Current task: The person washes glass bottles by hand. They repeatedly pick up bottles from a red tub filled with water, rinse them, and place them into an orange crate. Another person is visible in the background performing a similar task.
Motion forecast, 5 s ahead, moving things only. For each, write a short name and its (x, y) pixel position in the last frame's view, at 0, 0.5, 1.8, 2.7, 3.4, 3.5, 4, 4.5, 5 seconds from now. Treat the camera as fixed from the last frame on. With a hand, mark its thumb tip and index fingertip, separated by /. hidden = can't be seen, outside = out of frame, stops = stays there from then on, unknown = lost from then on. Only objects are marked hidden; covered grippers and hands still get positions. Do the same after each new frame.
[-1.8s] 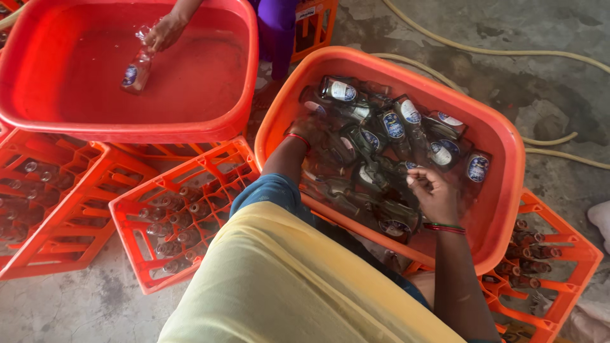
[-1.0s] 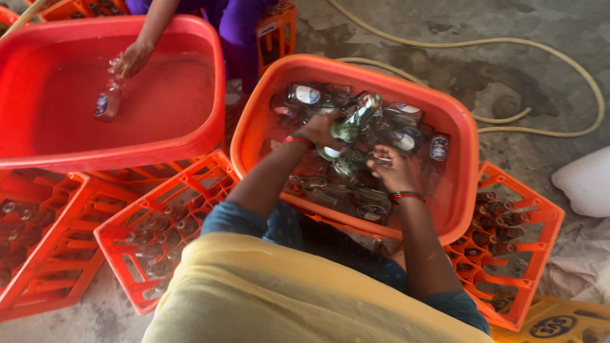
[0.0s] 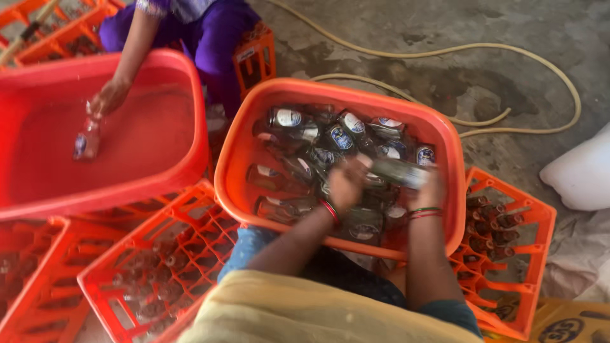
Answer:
greenish glass bottle with blue-white label: (393, 171) (395, 163) (385, 164) (394, 151) stops
left hand: (353, 152)/(357, 152) (359, 148)/(363, 145) (353, 138)/(353, 143) (355, 139)/(359, 137) (344, 150)/(352, 140) (344, 149)/(355, 140) (344, 148)/(359, 142) stops
right hand: (417, 161)/(409, 161) (418, 166)/(410, 166) (419, 164)/(408, 164) (428, 163)/(433, 150) (418, 158)/(440, 140) (417, 158)/(441, 140) (418, 157)/(443, 139) (415, 156)/(451, 138) (403, 166)/(444, 142)

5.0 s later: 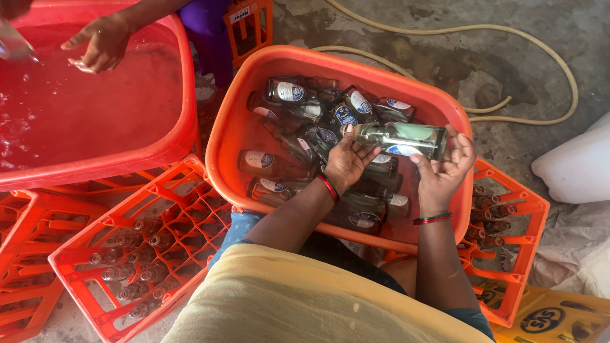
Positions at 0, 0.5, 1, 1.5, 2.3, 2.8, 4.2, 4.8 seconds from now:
greenish glass bottle with blue-white label: (400, 139) (384, 147) (376, 154) (375, 152) (405, 140) (405, 142) (413, 142) (416, 143)
left hand: (349, 126)/(364, 129) (344, 123)/(362, 130) (351, 122)/(374, 130) (349, 122)/(372, 127) (373, 132)/(379, 125) (356, 129)/(361, 137) (359, 136)/(371, 137) (358, 141)/(374, 137)
right hand: (414, 155)/(461, 133) (389, 171)/(433, 147) (379, 179)/(419, 159) (383, 178)/(418, 159) (439, 154)/(429, 146) (441, 149)/(454, 143) (448, 149)/(472, 141) (449, 147)/(473, 138)

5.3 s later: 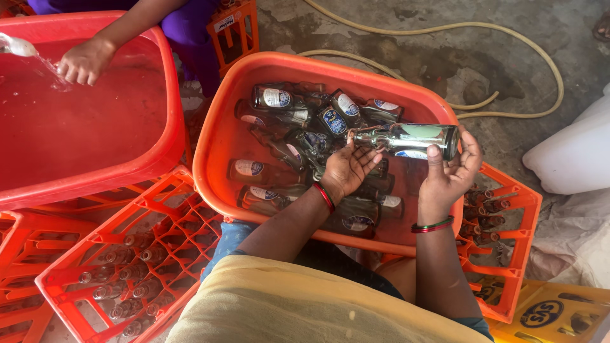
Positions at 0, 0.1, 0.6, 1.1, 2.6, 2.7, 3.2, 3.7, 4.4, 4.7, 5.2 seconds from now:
greenish glass bottle with blue-white label: (408, 141) (409, 142) (410, 142) (408, 140) (474, 240) (460, 231) hidden hidden hidden hidden hidden
clear glass bottle with blue-white label: (259, 172) (259, 172) (259, 172) (259, 172) (259, 172) (259, 172) (259, 172) (284, 158) (319, 138) (333, 137) (363, 157)
left hand: (349, 141)/(364, 139) (350, 141)/(366, 140) (350, 141)/(368, 141) (350, 139)/(365, 137) (389, 163)/(388, 147) (346, 145)/(343, 130) (243, 150)/(244, 135) (260, 169)/(262, 160) (316, 164)/(313, 121) (352, 157)/(333, 132) (322, 141)/(327, 141)
right hand: (432, 147)/(464, 133) (431, 148)/(464, 133) (428, 150)/(461, 135) (435, 148)/(461, 136) (462, 232)/(469, 233) (447, 230)/(453, 230) (446, 210)/(450, 212) (492, 179)/(497, 173) (346, 162)/(345, 157) (362, 161)/(355, 155) (373, 152)/(393, 140)

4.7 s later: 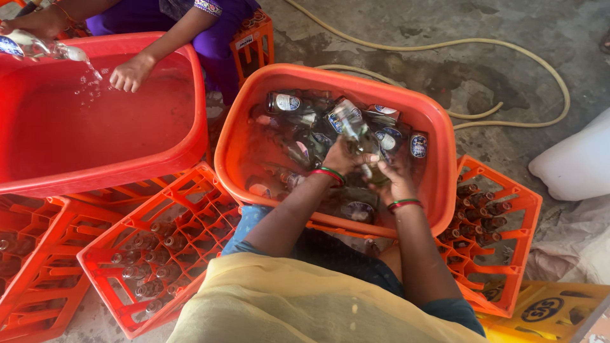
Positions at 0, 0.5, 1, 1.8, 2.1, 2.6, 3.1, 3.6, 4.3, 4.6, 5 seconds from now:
clear glass bottle with blue-white label: (356, 138) (384, 157) (380, 155) (403, 158) (389, 160) (378, 160) (394, 162) (393, 163) (406, 161) (384, 159) (396, 149)
left hand: (374, 157)/(355, 135) (344, 145)/(348, 145) (341, 145)/(346, 149) (362, 142)/(356, 134) (349, 139)/(354, 145) (340, 131)/(342, 132) (355, 124)/(360, 128) (364, 142)/(365, 135) (360, 137)/(357, 140) (352, 134)/(351, 131) (364, 134)/(367, 125)
right hand: (383, 160)/(376, 156) (394, 151)/(413, 140) (377, 154)/(418, 137) (434, 156)/(420, 156) (432, 160)/(421, 162) (417, 155)/(413, 155) (409, 157)/(392, 160) (429, 161)/(416, 163) (430, 157)/(412, 160) (431, 158)/(422, 157) (433, 158)/(425, 149)

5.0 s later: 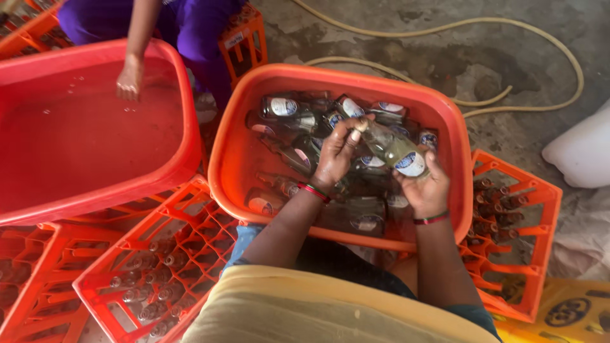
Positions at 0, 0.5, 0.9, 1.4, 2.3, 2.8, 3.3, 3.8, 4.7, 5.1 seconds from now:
clear glass bottle with blue-white label: (393, 148) (395, 146) (397, 146) (394, 147) (395, 145) (397, 146) (410, 141) (403, 144) stops
left hand: (357, 134)/(361, 124) (341, 141)/(353, 135) (341, 140)/(360, 143) (341, 141)/(358, 143) (340, 139)/(358, 142) (339, 138)/(359, 144) (377, 139)/(384, 122) (352, 134)/(361, 133) stops
right hand: (432, 154)/(424, 146) (414, 155)/(449, 140) (416, 153)/(447, 136) (411, 157)/(449, 135) (409, 159)/(448, 135) (408, 160)/(448, 134) (447, 152)/(426, 141) (442, 151)/(446, 145) (433, 150)/(449, 137) (433, 150)/(450, 137)

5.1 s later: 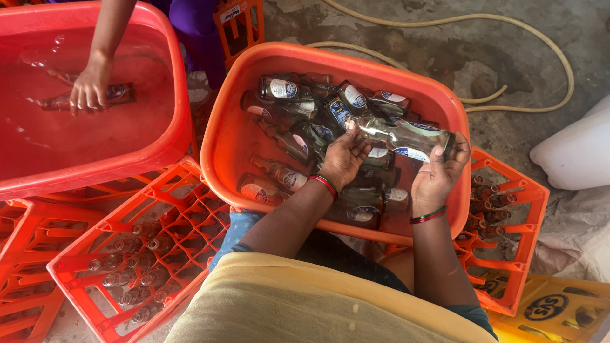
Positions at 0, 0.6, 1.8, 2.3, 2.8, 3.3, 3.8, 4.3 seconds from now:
clear glass bottle with blue-white label: (405, 138) (405, 139) (402, 138) (404, 138) (408, 136) (415, 129) (420, 99) (419, 94)
right hand: (439, 147)/(456, 135) (437, 148)/(458, 134) (419, 152)/(465, 131) (421, 151)/(465, 131) (437, 147)/(470, 131) (447, 122)/(481, 109) (467, 55)/(478, 56) (458, 52)/(470, 47)

